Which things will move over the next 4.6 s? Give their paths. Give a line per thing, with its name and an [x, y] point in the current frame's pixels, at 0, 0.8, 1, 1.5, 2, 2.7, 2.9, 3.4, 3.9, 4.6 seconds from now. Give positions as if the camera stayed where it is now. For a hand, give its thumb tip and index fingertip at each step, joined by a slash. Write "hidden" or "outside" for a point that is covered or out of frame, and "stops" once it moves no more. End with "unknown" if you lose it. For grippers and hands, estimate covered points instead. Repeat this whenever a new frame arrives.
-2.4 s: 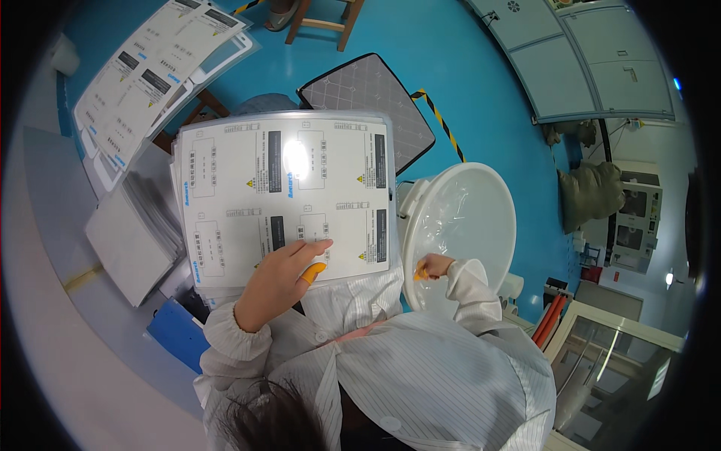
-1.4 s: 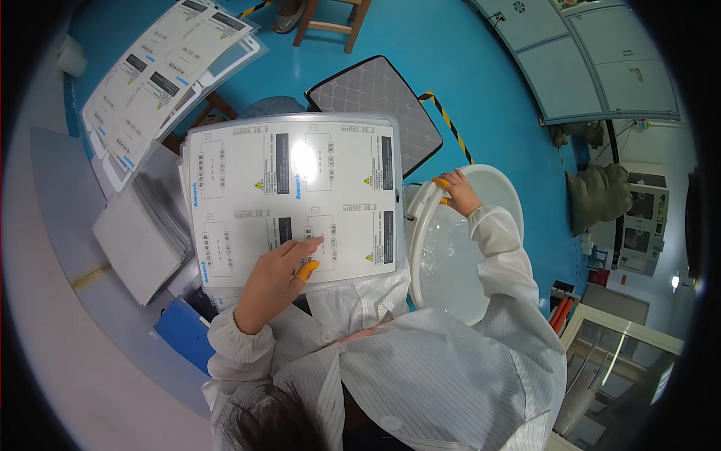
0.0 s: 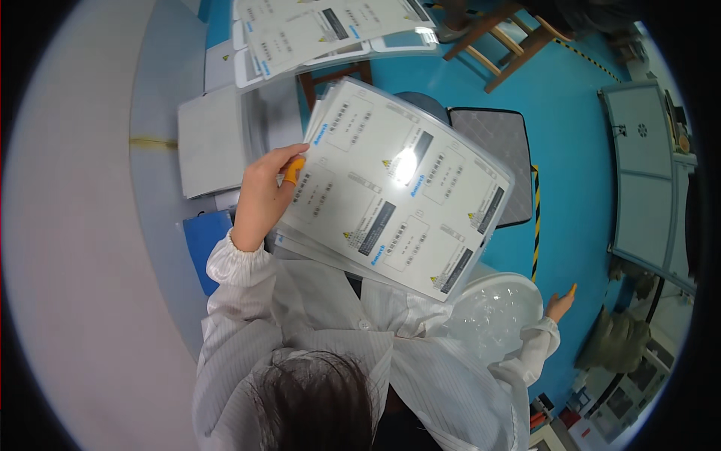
stack of printed label sheets: [394, 194] [383, 188] [378, 188] [375, 184] [376, 186] [383, 188] stops
printed label sheet: [398, 188] [388, 180] [384, 181] [386, 174] [392, 174] [398, 172] [399, 172] [405, 166] [314, 27] [327, 15]
bunch of clear plastic film: hidden hidden hidden hidden hidden hidden [326, 187] [383, 168] [578, 199] [520, 224]
left hand: [294, 175]/[310, 151] [279, 203]/[286, 187] [279, 206]/[286, 187] [279, 204]/[291, 194] [287, 186]/[293, 177] [292, 187]/[298, 174] [289, 191]/[295, 172] [315, 170]/[332, 152] [210, 87]/[215, 75] [239, 55]/[234, 46]
right hand: [558, 293]/[574, 285] [324, 188]/[315, 157] [333, 170]/[333, 137] unknown

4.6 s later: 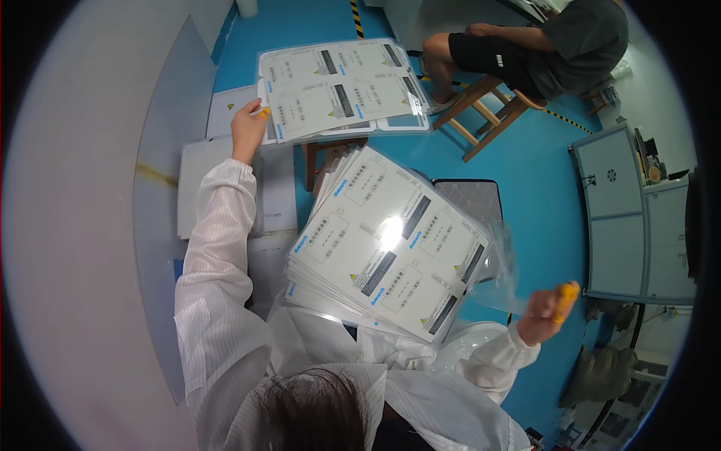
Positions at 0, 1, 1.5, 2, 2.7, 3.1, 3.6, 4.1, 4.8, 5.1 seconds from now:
printed label sheet: [391, 240] [381, 230] [385, 232] [385, 231] [372, 249] [342, 95] [338, 89] stops
printed label sheet: hidden hidden hidden hidden hidden [390, 243] [390, 243] [384, 229] [390, 230] [390, 227]
bunch of clear plastic film: [496, 268] [433, 247] [430, 246] [433, 242] [453, 228] [513, 252] [493, 260] [460, 245] [443, 255] [437, 253]
left hand: [263, 110]/[258, 100] [296, 244]/[305, 226] [294, 244]/[302, 224] [284, 245]/[298, 223] [300, 211]/[308, 197] [248, 133]/[250, 120] [262, 112]/[254, 103] [298, 235]/[302, 223] [302, 241]/[311, 226] [301, 242]/[310, 228]
right hand: [569, 303]/[565, 285] [333, 236]/[344, 228] [318, 259]/[325, 249] [342, 244]/[337, 235] [487, 236]/[479, 241] [560, 306]/[553, 309] [564, 285]/[554, 274] [362, 226]/[361, 218] [329, 241]/[341, 232] [320, 256]/[330, 244]

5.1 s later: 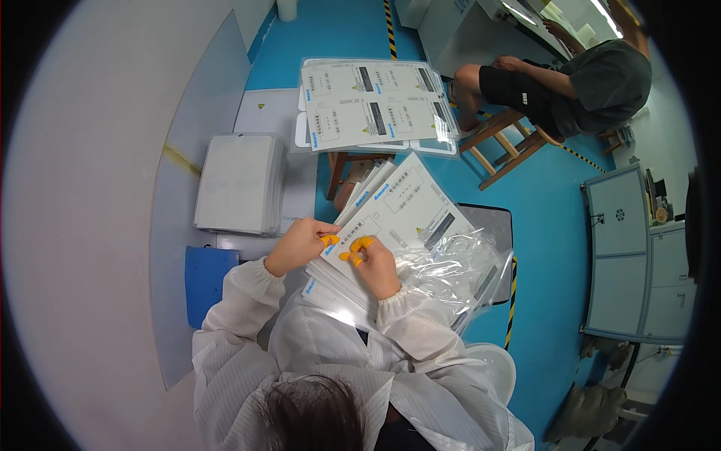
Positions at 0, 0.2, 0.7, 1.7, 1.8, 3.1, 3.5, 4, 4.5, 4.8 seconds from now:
printed label sheet: [411, 240] [410, 242] [410, 241] [407, 245] [403, 249] [385, 104] [380, 100] [376, 104] stops
printed label sheet: hidden hidden hidden hidden hidden [412, 254] [412, 254] [402, 244] [404, 237] [404, 238]
bunch of clear plastic film: [453, 268] [452, 271] [445, 273] [474, 266] [477, 270] [474, 283] [462, 287] [449, 258] [437, 255] [443, 258]
left hand: [327, 243]/[337, 231] [330, 240]/[340, 228] [330, 241]/[340, 229] [343, 232]/[356, 222] [338, 229]/[351, 220] [302, 127]/[308, 119] [307, 110]/[304, 104] [315, 239]/[321, 231] [325, 240]/[333, 232] [323, 239]/[330, 233]
right hand: [343, 259]/[354, 249] [344, 264]/[355, 254] [342, 268]/[348, 261] [431, 240]/[421, 240] [445, 241]/[435, 240] [562, 306]/[555, 294] [556, 302]/[542, 284] [349, 258]/[348, 250] [330, 269]/[341, 253] [334, 259]/[345, 248]

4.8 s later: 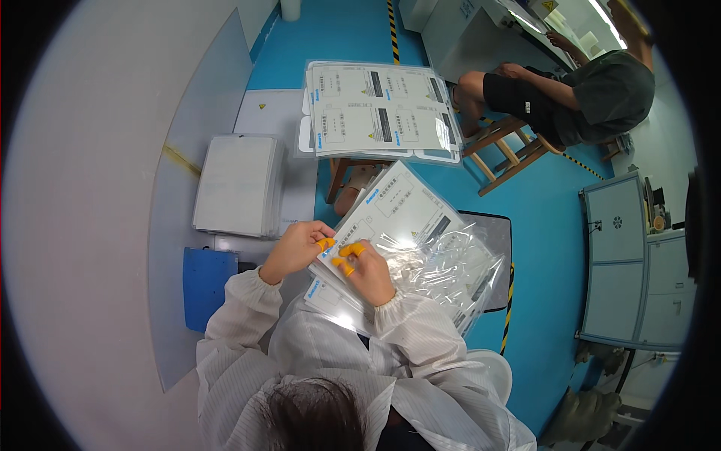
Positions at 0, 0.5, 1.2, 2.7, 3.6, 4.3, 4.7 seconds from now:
printed label sheet: [407, 246] [406, 245] [385, 245] [383, 108] stops
bunch of clear plastic film: [445, 266] [445, 261] [477, 260] [475, 271] [458, 271] [453, 269] [451, 269]
left hand: [326, 245]/[333, 240] [323, 245]/[331, 239] [309, 191]/[317, 183] [325, 236]/[324, 227] [333, 239]/[344, 234] [336, 235]/[348, 230] [335, 234]/[347, 228]
right hand: [337, 265]/[348, 255] [412, 237]/[404, 236] [499, 250]/[495, 252] [397, 275]/[392, 264] [341, 266]/[356, 252] [340, 276]/[352, 261] [343, 273]/[347, 264]

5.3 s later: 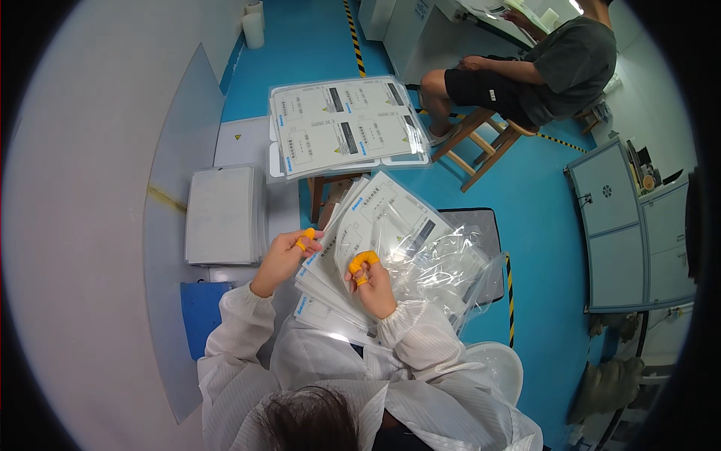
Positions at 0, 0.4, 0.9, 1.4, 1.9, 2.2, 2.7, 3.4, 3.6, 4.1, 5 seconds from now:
printed label sheet: [400, 253] [399, 249] [394, 249] [394, 252] [364, 238] [319, 225] [303, 113] [340, 115] [348, 114] [350, 123] [343, 123]
bunch of clear plastic film: [445, 266] [447, 265] [444, 266] [447, 264] [466, 265] [501, 278] [509, 283] [469, 384] [473, 384] [474, 380] hidden
left hand: [312, 239]/[318, 234] [322, 252]/[333, 250] [313, 252]/[322, 251] [337, 245]/[348, 232] [268, 224]/[275, 217] [203, 216]/[210, 208] [212, 174]/[214, 163] [273, 137]/[273, 132] [278, 135]/[277, 130] [278, 144]/[274, 135] [301, 280]/[313, 256]
right hand: [353, 271]/[352, 266] [363, 269]/[361, 265] [426, 241]/[422, 237] [402, 247]/[394, 244] [525, 258]/[516, 252] [564, 292]/[562, 285] [569, 300]/[567, 294] [438, 384]/[437, 384] [439, 387]/[437, 388] [526, 340]/[526, 336] [346, 279]/[342, 270]

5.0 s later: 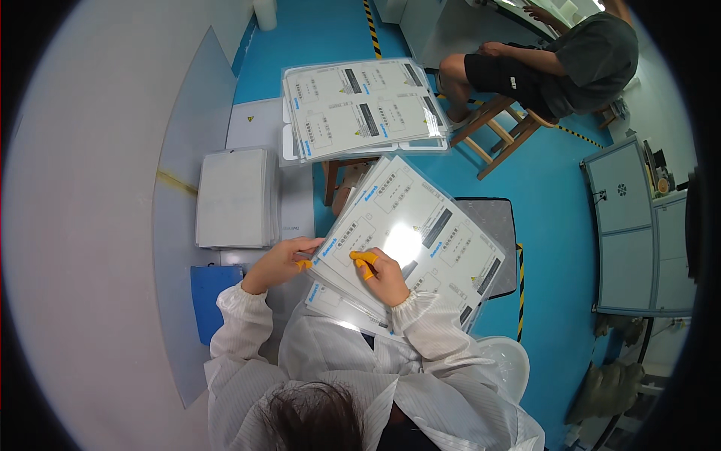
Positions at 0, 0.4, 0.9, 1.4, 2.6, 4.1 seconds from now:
printed label sheet: [409, 242] [413, 244] [414, 240] [415, 240] [413, 238] [354, 97]
clear plastic film: hidden hidden hidden [342, 258] [405, 222] [512, 275]
left hand: [313, 267]/[327, 243] [320, 251]/[324, 234] [325, 254]/[335, 230] [327, 251]/[335, 232] [324, 256]/[333, 243] [283, 126]/[285, 122]
right hand: [360, 267]/[356, 257] [359, 267]/[357, 255] [336, 274]/[349, 264] [338, 268]/[350, 262] [462, 229]/[451, 224] [579, 304]/[573, 299]

